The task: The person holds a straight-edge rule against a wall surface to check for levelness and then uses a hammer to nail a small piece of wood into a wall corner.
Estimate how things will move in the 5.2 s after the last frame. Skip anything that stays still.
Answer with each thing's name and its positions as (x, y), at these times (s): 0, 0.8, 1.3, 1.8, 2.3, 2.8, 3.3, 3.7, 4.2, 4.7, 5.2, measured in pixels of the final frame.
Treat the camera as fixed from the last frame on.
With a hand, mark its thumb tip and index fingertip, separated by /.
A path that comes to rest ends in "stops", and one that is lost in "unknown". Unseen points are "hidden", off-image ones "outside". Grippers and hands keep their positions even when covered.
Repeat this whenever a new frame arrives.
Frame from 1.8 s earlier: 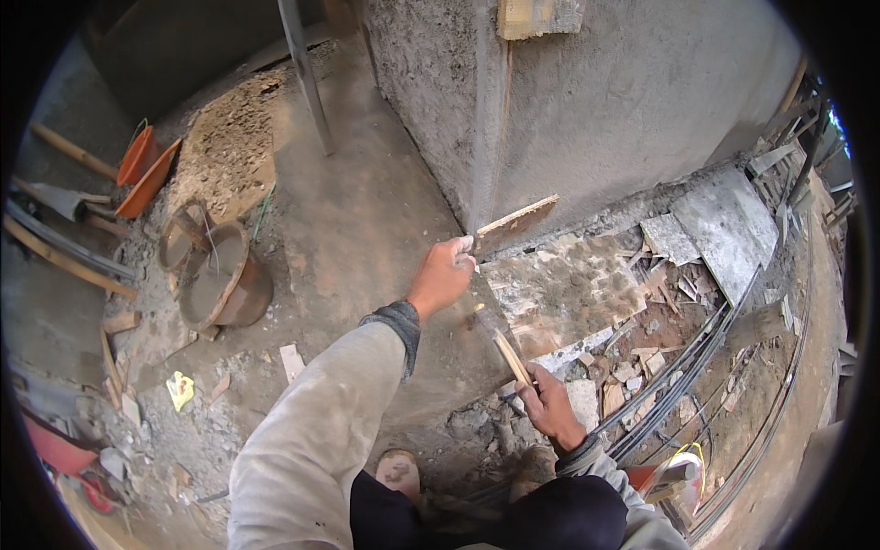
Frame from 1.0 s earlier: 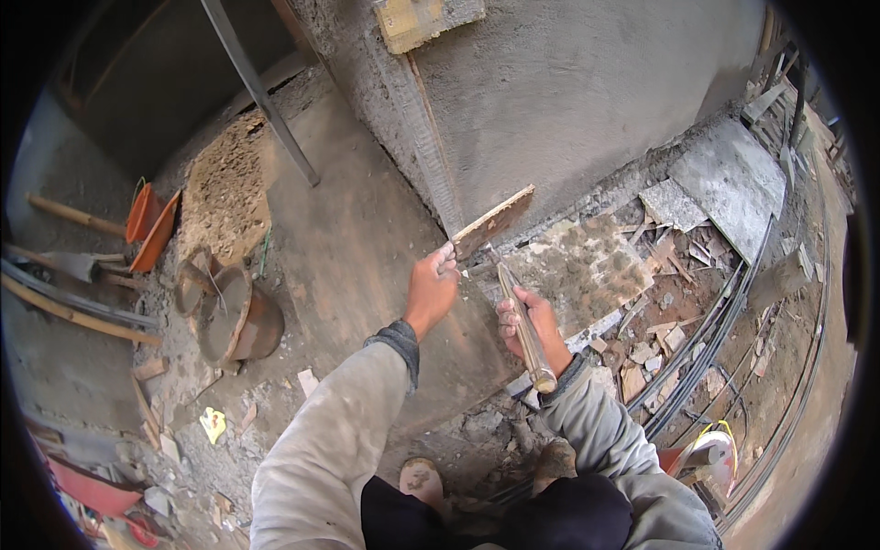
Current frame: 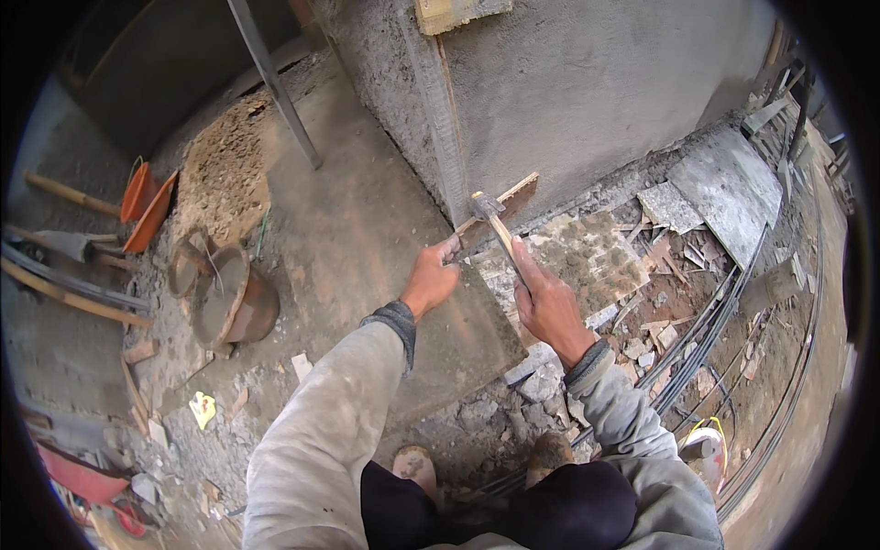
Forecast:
claw hammer: (510, 247) (503, 249) (503, 253) (504, 257) (503, 260) (504, 261) (503, 261) (507, 260) (510, 261) (687, 228) (535, 330)
left hand: (455, 272)/(459, 237) (456, 272)/(460, 247) (461, 274)/(461, 252) (464, 274)/(459, 251) (468, 271)/(459, 251) (472, 273)/(459, 250) (476, 275)/(462, 250) (473, 274)/(464, 252) (472, 273)/(461, 252) (468, 240)/(450, 228) (473, 204)/(422, 152)
right hand: (524, 287)/(524, 239) (524, 293)/(521, 248) (525, 296)/(521, 254) (527, 297)/(520, 255) (524, 303)/(517, 262) (524, 305)/(516, 265) (523, 305)/(516, 268) (533, 301)/(521, 267) (537, 300)/(532, 263) (669, 237)/(656, 197) (533, 328)/(529, 337)

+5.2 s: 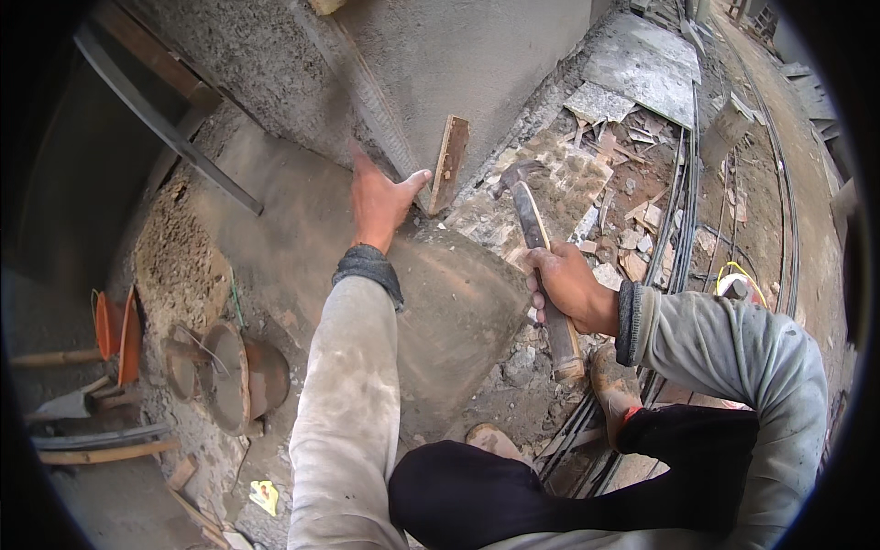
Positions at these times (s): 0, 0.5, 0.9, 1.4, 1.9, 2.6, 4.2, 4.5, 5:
claw hammer: (540, 254) (515, 237) (461, 238) (456, 227) (503, 247) (502, 234) (598, 223) (601, 305) (616, 338)
left hand: (426, 170)/(355, 145) (425, 162)/(388, 165) (421, 159)/(395, 179) (425, 163)/(399, 169) (421, 162)/(403, 164) (417, 164)/(400, 162) (437, 170)/(407, 158) (402, 262)/(388, 249) (434, 533)/(427, 524)
right hand: (538, 253)/(538, 264) (508, 221)/(505, 233) (462, 237)/(452, 253) (446, 238)/(439, 250) (520, 267)/(539, 258) (514, 254)/(525, 253) (580, 219)/(583, 232) (608, 265)/(606, 272) (609, 355)/(611, 344)

